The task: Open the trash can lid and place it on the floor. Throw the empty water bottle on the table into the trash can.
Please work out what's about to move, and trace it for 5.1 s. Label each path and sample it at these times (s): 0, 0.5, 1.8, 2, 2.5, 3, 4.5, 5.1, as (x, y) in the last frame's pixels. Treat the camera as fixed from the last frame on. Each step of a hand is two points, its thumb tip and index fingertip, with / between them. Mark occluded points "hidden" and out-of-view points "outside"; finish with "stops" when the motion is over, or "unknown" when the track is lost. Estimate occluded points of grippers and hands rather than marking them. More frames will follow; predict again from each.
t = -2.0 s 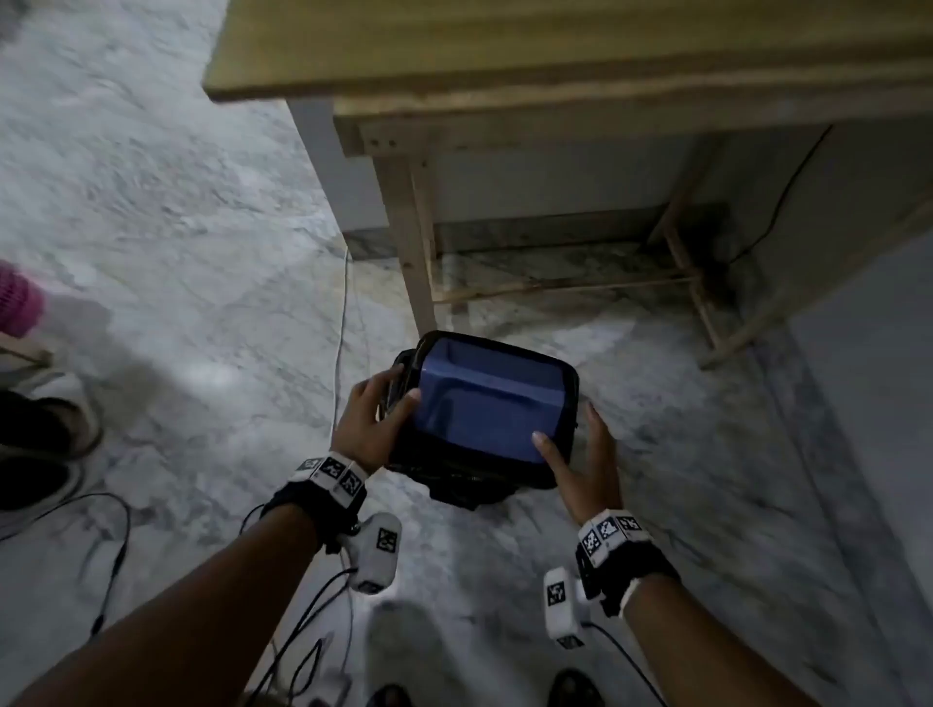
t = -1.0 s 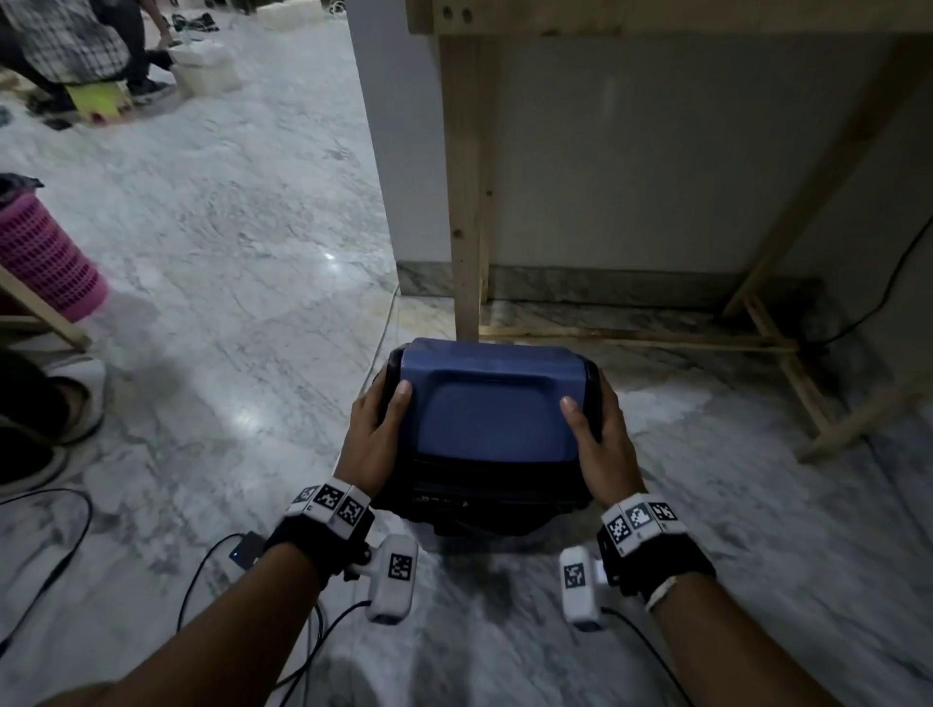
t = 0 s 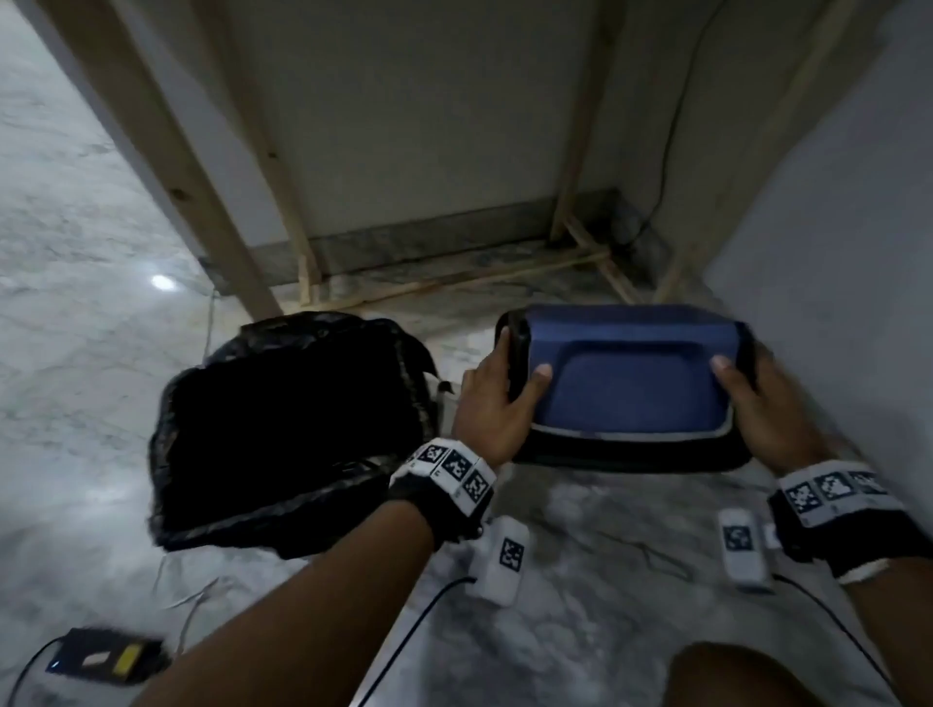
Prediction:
blue trash can lid with black rim: (630, 382) (566, 501) (551, 474) stops
clear bottle with light blue cap: hidden hidden outside outside outside outside (260, 377) (328, 460)
left hand: (547, 363)/(514, 325) (509, 467)/(501, 461) outside unknown
right hand: (717, 355)/(725, 331) (628, 495)/(642, 478) outside unknown

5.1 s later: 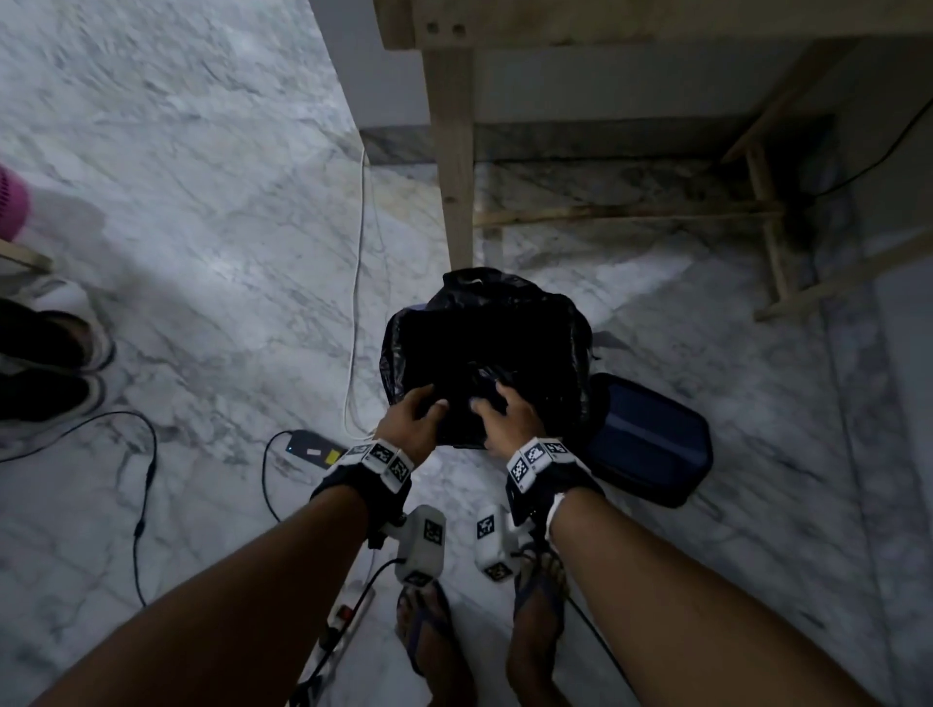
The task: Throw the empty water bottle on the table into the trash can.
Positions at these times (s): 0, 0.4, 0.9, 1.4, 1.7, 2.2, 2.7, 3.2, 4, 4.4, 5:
clear bottle with light blue cap: (488, 386) (527, 350) stops
clear bottle with dark blue cap: outside outside outside outside outside outside outside (434, 454) (513, 392) (513, 392) hidden
clear bottle with dark blue cap: outside outside outside outside outside outside hidden (645, 421) (547, 387) (578, 387) hidden
left hand: (448, 398)/(435, 387) (448, 397)/(437, 378) outside outside outside outside unknown
right hand: (467, 397)/(490, 380) (535, 400)/(544, 365) outside outside outside outside unknown

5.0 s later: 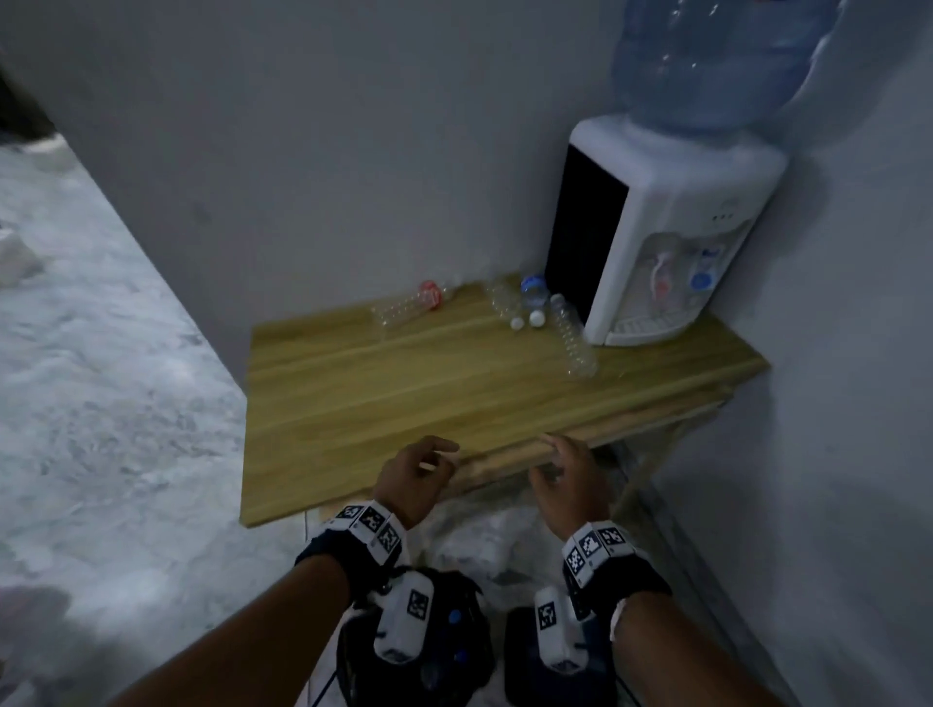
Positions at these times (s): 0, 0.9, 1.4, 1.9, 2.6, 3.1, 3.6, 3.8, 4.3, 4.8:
clear bottle with white cap: (504, 302) (504, 302) (484, 319) (400, 493) (379, 688) (405, 642) (398, 679) stops
clear ribbed bottle with white cap: (571, 337) (571, 337) (570, 352) (504, 509) (432, 672) (431, 641) (418, 655) (418, 655) hidden hidden
left hand: (449, 462)/(459, 455) (525, 320)/(517, 297) (499, 349)/(495, 333) (395, 542)/(401, 510) (384, 699)/(390, 691) (402, 652)/(399, 656) (390, 653)/(388, 646) (377, 650)/(382, 636) (382, 445)/(388, 436) (422, 329)/(416, 312)
right hand: (533, 469)/(535, 440) (565, 367)/(561, 333) (556, 389)/(563, 349) (489, 573)/(504, 513) (420, 693)/(432, 662) (434, 647)/(446, 628) (444, 640)/(447, 616) (436, 608)/(439, 581) (455, 443)/(457, 419) (518, 322)/(527, 300)

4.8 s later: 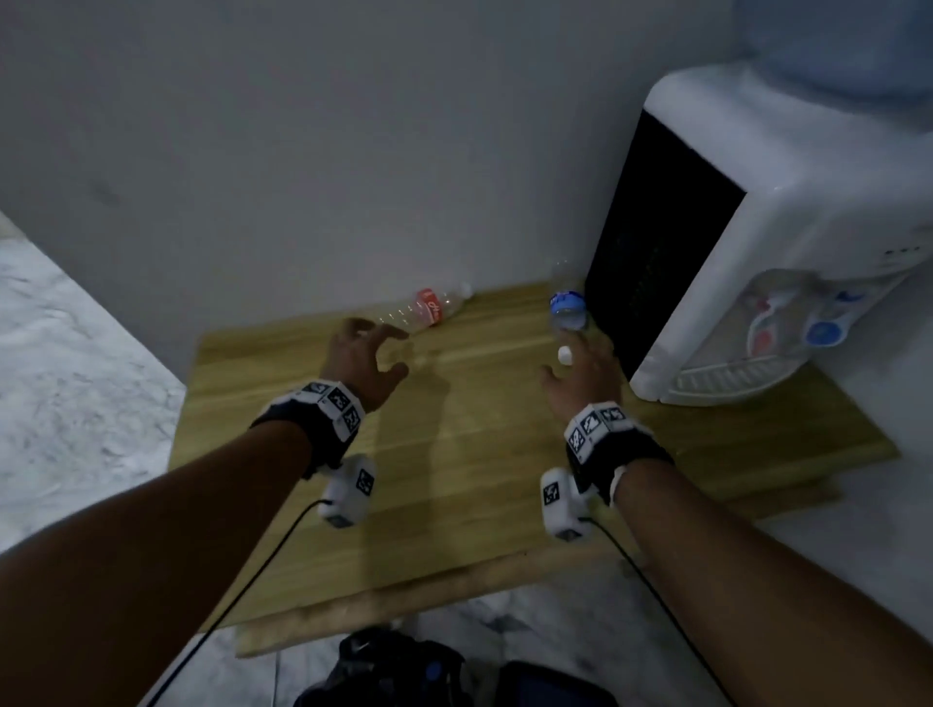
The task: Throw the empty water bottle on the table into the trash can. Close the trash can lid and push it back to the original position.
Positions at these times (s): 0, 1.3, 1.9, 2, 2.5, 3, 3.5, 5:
blue trash can lid with black rim: (557, 688) (557, 688) (557, 688) (557, 688) (557, 688) (557, 688) (557, 688) outside
clear bottle with red label: (414, 313) (362, 527) outside outside outside stops
clear bottle with blue label: (567, 308) (480, 509) outside outside outside outside stops
left hand: (404, 370)/(400, 342) (340, 610)/(333, 532) outside outside outside outside outside outside
right hand: (542, 371)/(558, 336) (459, 579)/(460, 526) outside outside outside outside outside outside

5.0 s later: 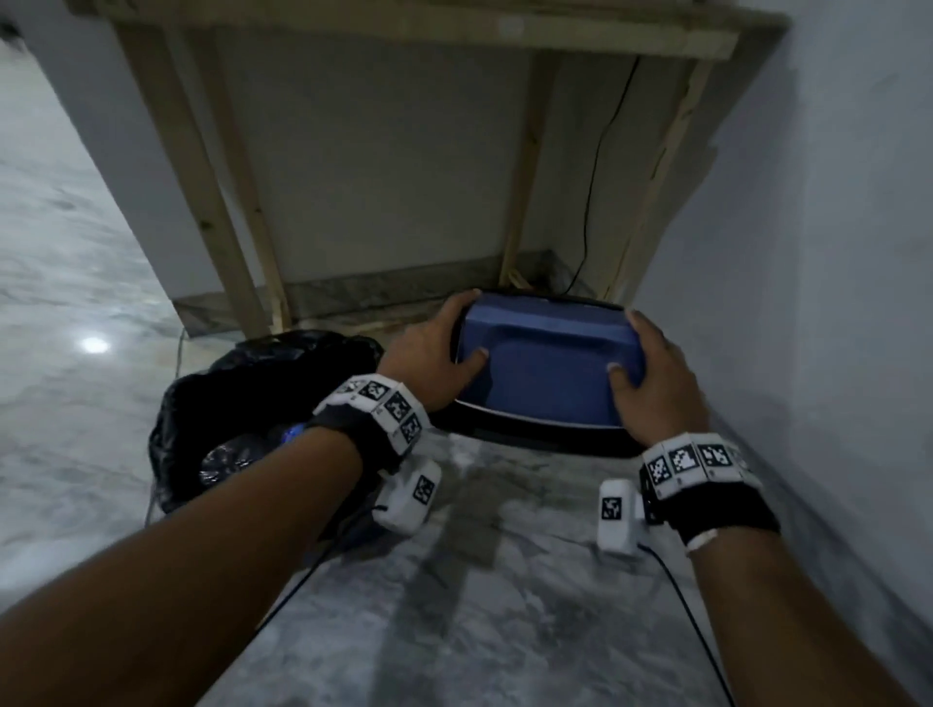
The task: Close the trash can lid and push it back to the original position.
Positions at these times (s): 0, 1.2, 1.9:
blue trash can lid with black rim: (547, 372) (279, 403) (286, 403)
left hand: (487, 353)/(478, 295) (197, 399)/(159, 346) (207, 397)/(174, 352)
right hand: (619, 368)/(638, 313) (345, 363)/(349, 308) (347, 374)/(359, 313)

